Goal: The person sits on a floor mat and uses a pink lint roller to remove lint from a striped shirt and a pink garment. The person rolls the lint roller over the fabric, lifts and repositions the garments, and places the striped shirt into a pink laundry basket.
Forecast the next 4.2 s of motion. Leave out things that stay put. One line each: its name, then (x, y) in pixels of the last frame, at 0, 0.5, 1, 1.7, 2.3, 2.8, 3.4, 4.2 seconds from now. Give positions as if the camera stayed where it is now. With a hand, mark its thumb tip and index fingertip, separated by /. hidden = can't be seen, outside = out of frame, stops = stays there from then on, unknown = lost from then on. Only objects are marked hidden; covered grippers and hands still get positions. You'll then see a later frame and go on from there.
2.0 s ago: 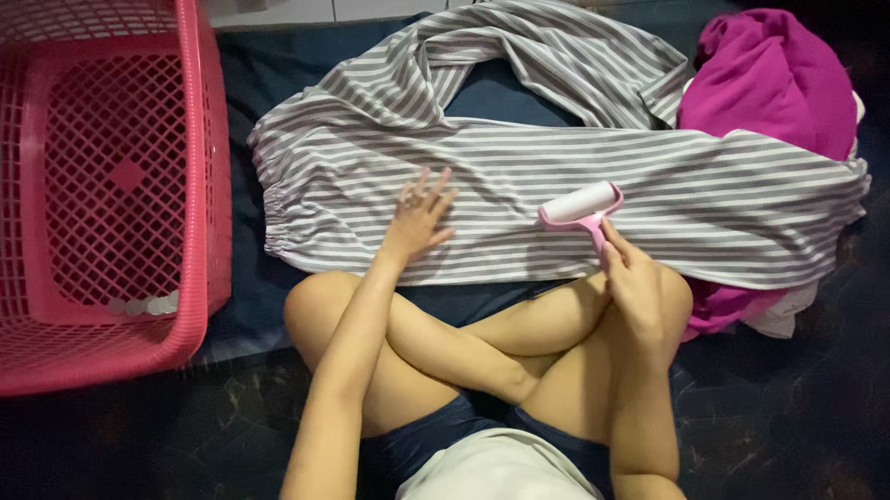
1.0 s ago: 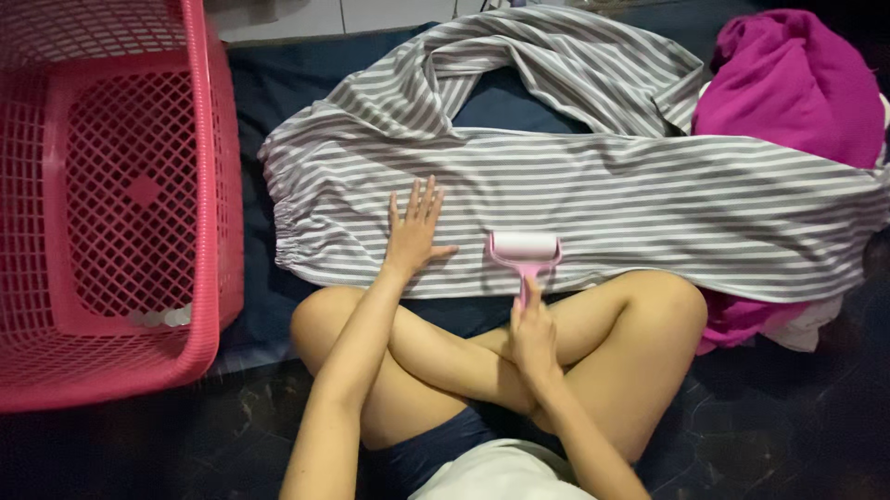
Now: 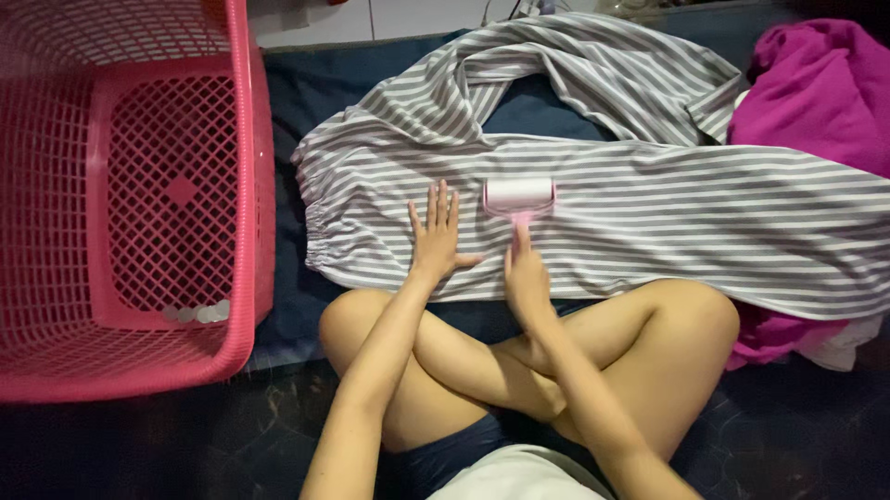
pink lint roller: (520, 204) (511, 212) (497, 137) (482, 232) (448, 213) (425, 150) (426, 246) (388, 91)
left hand: (482, 263)/(450, 192) (482, 263)/(449, 191) (482, 266)/(451, 194) (443, 277)/(382, 229) (445, 276)/(389, 229) (447, 275)/(393, 224) (450, 265)/(394, 224) (458, 278)/(405, 225)
right hand: (508, 250)/(522, 221) (505, 256)/(515, 228) (489, 180)/(501, 149) (487, 287)/(490, 255) (460, 256)/(461, 229) (437, 198)/(436, 165) (440, 288)/(439, 259) (413, 134)/(416, 107)

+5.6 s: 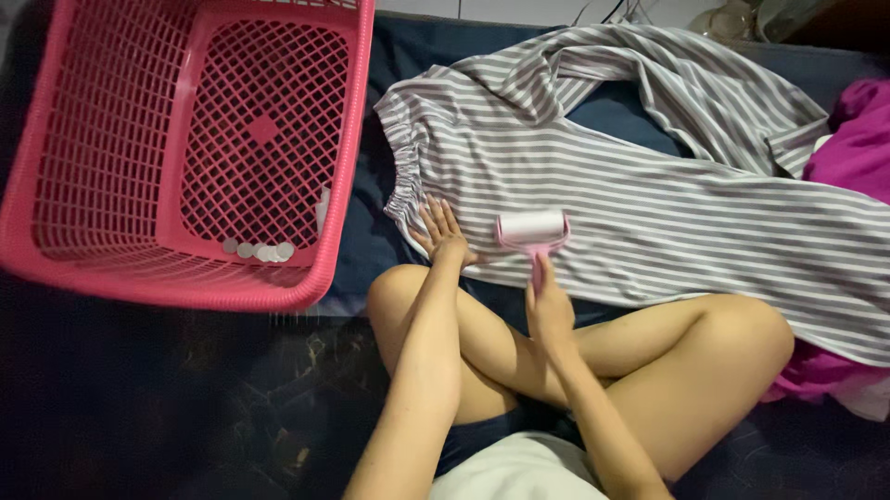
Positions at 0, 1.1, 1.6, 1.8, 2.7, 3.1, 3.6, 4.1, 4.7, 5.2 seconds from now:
pink lint roller: (534, 237) (482, 226) (448, 107) (459, 149) (424, 125) (490, 245) (403, 166) (459, 222) (535, 130) (558, 275)
grey and white striped garment: (591, 192) (591, 192) (591, 192) (591, 192) (591, 192) (591, 192) (567, 177) (573, 179) (586, 185) (586, 185)
left hand: (490, 259)/(437, 199) (417, 231)/(399, 195) (417, 231)/(406, 197) (416, 225)/(400, 197) (406, 219)/(387, 192) (407, 212)/(392, 191) (384, 221)/(371, 211) (408, 204)/(400, 180) (467, 258)/(471, 195) (482, 246)/(491, 195)
right hand: (529, 282)/(542, 253) (485, 259)/(488, 236) (464, 127)/(470, 111) (488, 187)/(494, 158) (436, 161)/(439, 135) (504, 283)/(507, 256) (418, 202)/(418, 178) (473, 263)/(474, 233) (525, 170)/(537, 143) (555, 313)/(563, 287)

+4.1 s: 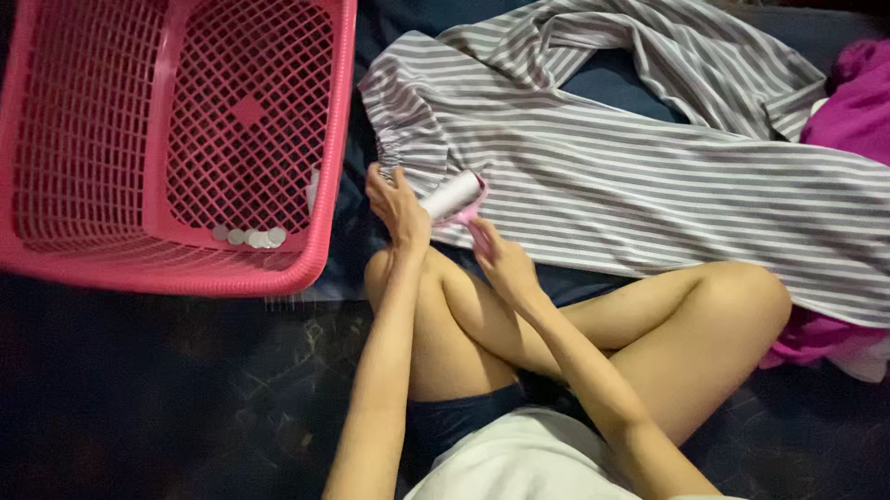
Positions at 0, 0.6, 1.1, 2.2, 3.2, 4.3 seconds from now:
pink lint roller: (458, 204) (532, 108) (559, 256) (630, 228) (763, 154) (720, 182)
grey and white striped garment: (573, 157) (586, 165) (586, 165) (603, 176) (611, 242) (497, 226)
left hand: (406, 189)/(397, 165) (467, 242)/(469, 178) (482, 230)/(490, 178) (453, 189)/(443, 174) (488, 269)/(464, 245) (524, 271)/(495, 243)
right hand: (473, 247)/(474, 216) (523, 151)/(536, 122) (557, 295)/(565, 269) (617, 266)/(638, 240) (726, 181)/(793, 150) (534, 391)/(515, 334)

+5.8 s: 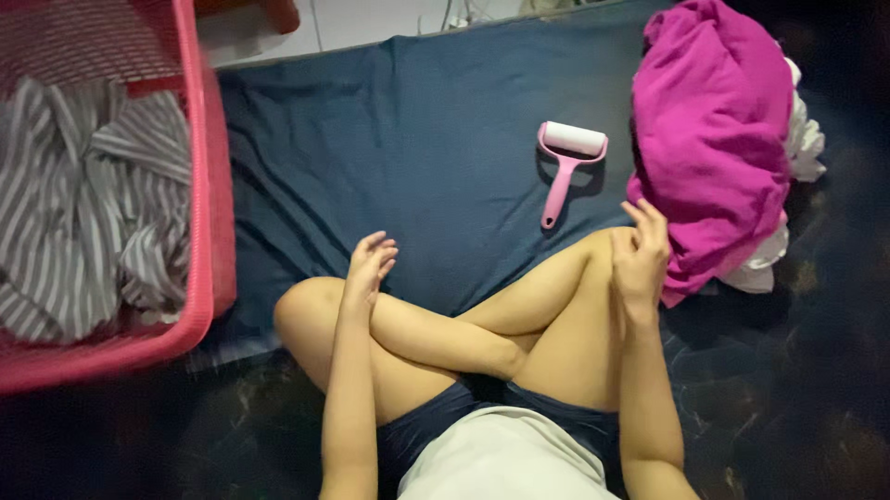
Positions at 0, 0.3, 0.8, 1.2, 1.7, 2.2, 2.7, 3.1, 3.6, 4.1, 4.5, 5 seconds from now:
magenta garment: (709, 139) (709, 139) (717, 125) (641, 132) (624, 139) (627, 127) (650, 128) (625, 127) (545, 147) (535, 146) (545, 159) (504, 126)
light pink garment with white trim: hidden hidden hidden (666, 227) (625, 222) (618, 234) (663, 254) (687, 220) (690, 195) (665, 172) (693, 168) (717, 156)
left hand: (391, 244)/(388, 227) (392, 243)/(391, 230) (396, 243)/(397, 231) (403, 241)/(407, 228) (413, 243)/(414, 228) (574, 200)/(590, 174) (653, 171)/(679, 151) (524, 81)/(537, 62) (541, 174)/(550, 123) (468, 57)/(485, 61) (508, 212)/(491, 156) (400, 137)/(393, 118)
right hand: (618, 237)/(626, 210) (658, 206)/(710, 186) (733, 170)/(733, 183) (519, 226)/(514, 214) (617, 188)/(663, 184) (614, 207)/(634, 194) (587, 200)/(623, 184) (778, 174)/(837, 161) (678, 221)/(715, 195) (649, 213)/(669, 199) (667, 193)/(685, 183) (681, 174)/(696, 149)

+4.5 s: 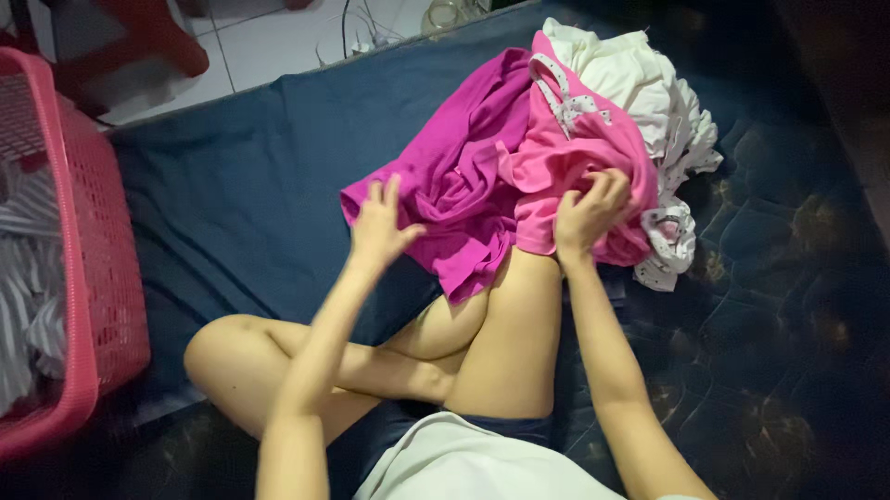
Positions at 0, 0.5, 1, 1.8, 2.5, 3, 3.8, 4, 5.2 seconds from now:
magenta garment: (452, 174) (397, 149) (402, 184) (374, 186) (372, 214) (304, 203) (292, 225) (274, 231) (278, 231)
light pink garment with white trim: (581, 167) (609, 150) (604, 167) (604, 167) (592, 168) (669, 112) (632, 151) stops
bundle of white clothes: (647, 90) (647, 90) (647, 90) (647, 90) (550, 90) (725, 19) (678, 76) stops
left hand: (420, 232)/(392, 179) (284, 176)/(271, 158) (359, 216)/(352, 193) (260, 236)/(250, 212) (384, 250)/(387, 232) (203, 222)/(189, 206) (263, 257)/(257, 218) (269, 256)/(255, 220) (344, 256)/(343, 222)
right hand: (572, 190)/(586, 179) (587, 169)/(597, 144) (531, 188)/(530, 154) (483, 84)/(489, 70) (535, 157)/(535, 117) (667, 135)/(724, 112) (548, 147)/(567, 138) (538, 154)/(547, 134) (512, 196)/(512, 170)

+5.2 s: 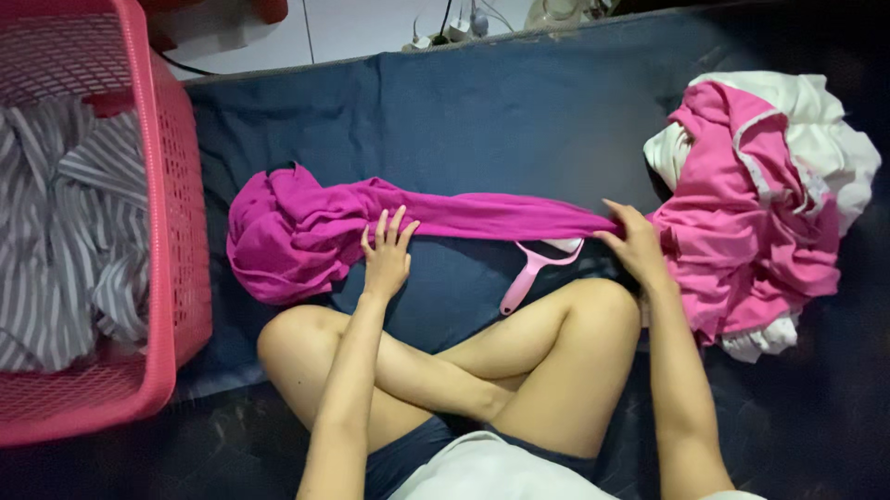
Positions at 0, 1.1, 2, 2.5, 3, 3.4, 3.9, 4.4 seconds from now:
pink lint roller: (538, 262) (538, 262) (538, 262) (539, 274) (542, 267) (618, 194) (617, 177) (629, 191)
magenta garment: (348, 222) (366, 217) (367, 219) (376, 220) (378, 225) (374, 219) (375, 220) (360, 223)
left hand: (407, 257)/(413, 224) (351, 259)/(351, 252) (382, 250)/(386, 237) (376, 271)/(367, 208) (355, 267)/(333, 213) (384, 265)/(394, 225) (399, 238)/(356, 194) (361, 239)/(319, 202)
right hand: (599, 234)/(606, 206) (601, 178)/(597, 165) (646, 209)/(651, 196) (509, 284)/(536, 280) (579, 281)/(571, 271) (625, 205)/(636, 198) (615, 203)/(621, 199) (617, 209)/(637, 198)

